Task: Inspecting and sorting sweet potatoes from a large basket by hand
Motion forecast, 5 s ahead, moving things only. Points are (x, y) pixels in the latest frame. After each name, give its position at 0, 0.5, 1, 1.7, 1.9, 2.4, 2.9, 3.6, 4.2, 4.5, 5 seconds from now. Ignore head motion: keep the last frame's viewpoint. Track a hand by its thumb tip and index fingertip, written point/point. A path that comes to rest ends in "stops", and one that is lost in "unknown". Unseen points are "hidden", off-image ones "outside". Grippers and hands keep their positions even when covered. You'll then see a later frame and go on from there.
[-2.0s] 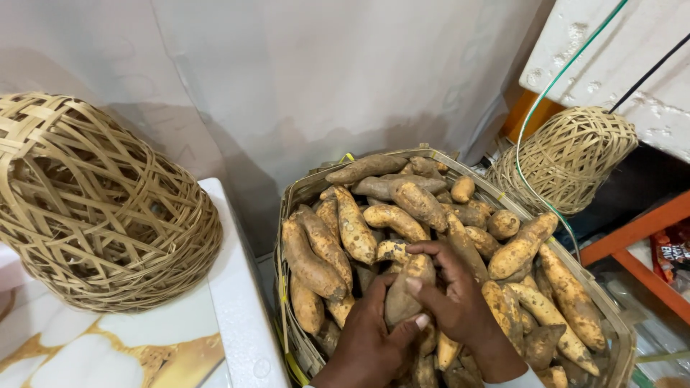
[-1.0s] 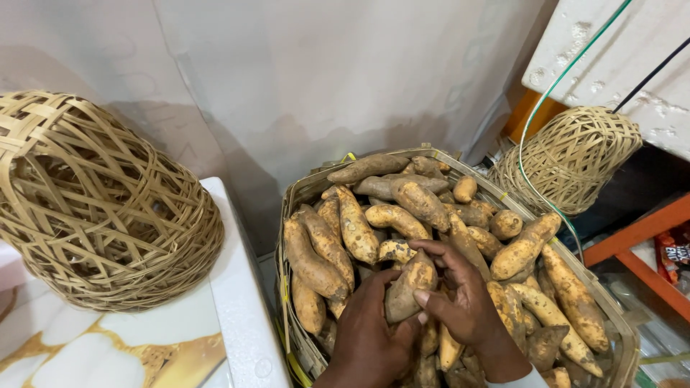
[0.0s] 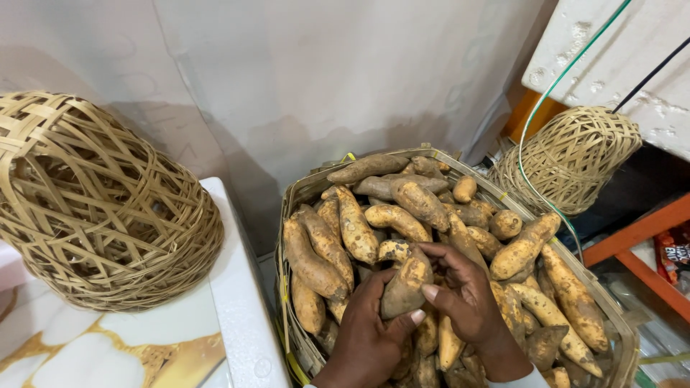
brown tapered sweet potato: (406, 287) (407, 286) (408, 288) (392, 277) (387, 272) (390, 284) (402, 287) (402, 280) (406, 279) (403, 275) (403, 270)
left hand: (420, 309)/(401, 274) (421, 308)/(408, 276) (423, 311)/(413, 277) (410, 292)/(399, 264) (399, 282)/(402, 264) (372, 273)/(401, 278) (390, 282)/(414, 267) (385, 278)/(402, 259) (392, 283)/(401, 262) (394, 283)/(396, 255) (404, 290)/(404, 262)
right hand: (427, 289)/(416, 248) (432, 280)/(418, 250) (435, 283)/(418, 252) (410, 248)/(394, 239) (409, 247)/(393, 235) (404, 265)/(391, 232) (419, 257)/(401, 231) (408, 275)/(400, 228) (416, 261)/(404, 228) (417, 250)/(400, 224) (404, 273)/(404, 223)

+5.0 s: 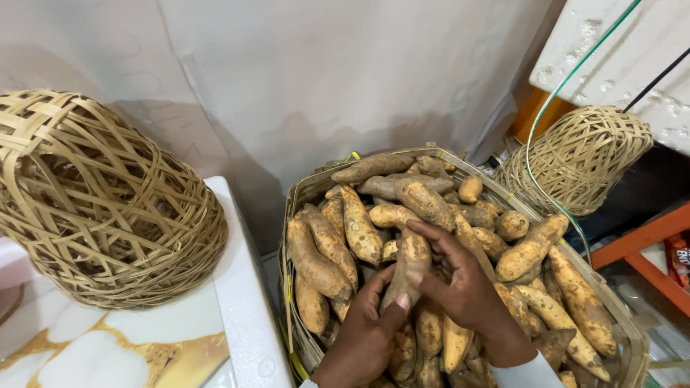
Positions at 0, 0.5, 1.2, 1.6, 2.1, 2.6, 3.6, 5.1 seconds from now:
left hand: (409, 292)/(409, 263) (408, 293)/(396, 259) (402, 291)/(399, 260) (406, 290)/(400, 260) (414, 306)/(400, 258) (417, 298)/(398, 255) (418, 297)/(403, 260) (418, 305)/(395, 258)
right hand: (409, 274)/(409, 223) (411, 265)/(410, 223) (401, 285)/(406, 228) (409, 278)/(411, 229) (406, 270)/(408, 248) (415, 260)/(406, 241) (431, 246)/(410, 240) (414, 262)/(410, 241)

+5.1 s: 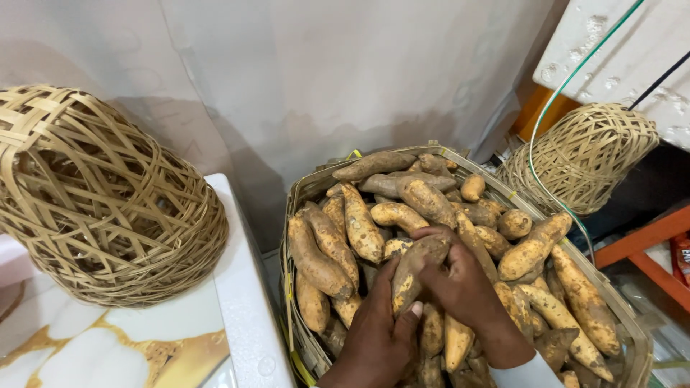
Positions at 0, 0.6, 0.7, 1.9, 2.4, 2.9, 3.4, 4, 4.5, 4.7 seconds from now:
left hand: (419, 303)/(397, 256) (412, 307)/(391, 257) (416, 308)/(393, 258) (419, 297)/(412, 260) (419, 296)/(411, 260) (417, 296)/(411, 258) (418, 299)/(405, 258) (415, 300)/(400, 256) (410, 304)/(396, 255) (420, 305)/(406, 262)
right hand: (415, 260)/(411, 239) (398, 269)/(411, 247) (404, 263)/(412, 249) (424, 249)/(410, 244) (422, 251)/(408, 245) (412, 260)/(408, 248) (411, 263)/(406, 246) (405, 275)/(407, 247) (400, 279)/(406, 242) (421, 241)/(413, 255)

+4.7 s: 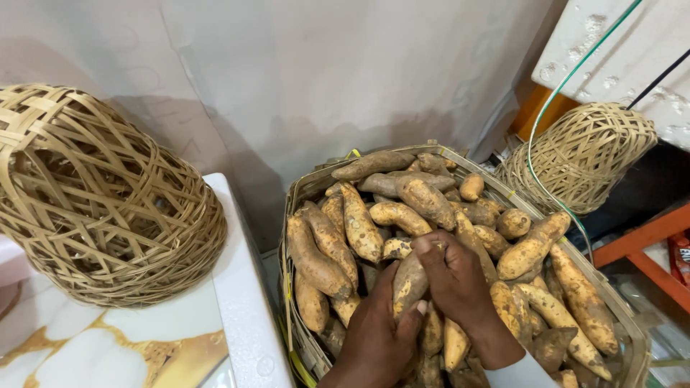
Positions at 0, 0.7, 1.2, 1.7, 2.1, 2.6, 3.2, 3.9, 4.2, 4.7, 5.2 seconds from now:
brown tapered sweet potato: (412, 278) (408, 271) (407, 271) (409, 274) (411, 274) (412, 274) (412, 268) (414, 276) (402, 275) (396, 265) (405, 273)
left hand: (421, 305)/(406, 261) (417, 301)/(399, 254) (422, 310)/(407, 259) (423, 308)/(410, 263) (421, 298)/(416, 270) (421, 297)/(418, 265) (406, 290)/(416, 272) (391, 280)/(403, 275) (377, 268)/(387, 277) (422, 297)/(419, 269) (429, 303)/(416, 261)
right hand: (421, 241)/(413, 255) (394, 300)/(404, 229) (400, 286)/(415, 228) (416, 259)/(411, 240) (425, 241)/(418, 250) (433, 237)/(418, 255) (412, 268)/(409, 241) (437, 244)/(430, 243) (439, 269)/(420, 257) (424, 288)/(418, 292) (410, 288)/(402, 225)

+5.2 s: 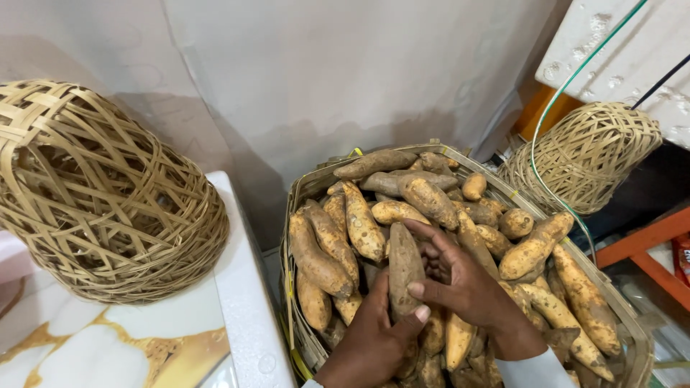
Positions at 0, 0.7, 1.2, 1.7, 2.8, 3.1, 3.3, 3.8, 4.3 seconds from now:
right hand: (411, 287)/(403, 224) (421, 253)/(406, 239) (424, 249)/(407, 235) (410, 292)/(410, 217) (415, 282)/(408, 218) (417, 272)/(406, 218) (412, 285)/(407, 219) (420, 272)/(408, 221) (414, 289)/(407, 222)

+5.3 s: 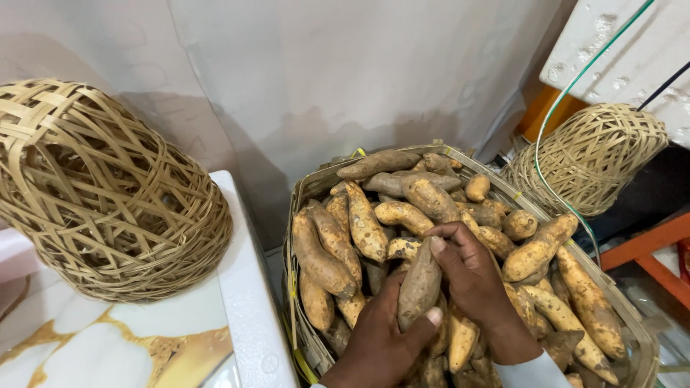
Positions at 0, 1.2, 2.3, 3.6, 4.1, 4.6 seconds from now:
left hand: (438, 307)/(424, 270) (398, 274)/(406, 296) (396, 272)/(415, 285) (404, 283)/(423, 276) (418, 287)/(427, 291) (422, 294)/(421, 267)
right hand: (435, 242)/(427, 240) (434, 257)/(419, 247) (423, 258)/(417, 257) (411, 281)/(408, 245) (444, 238)/(449, 268) (448, 243)/(427, 254)

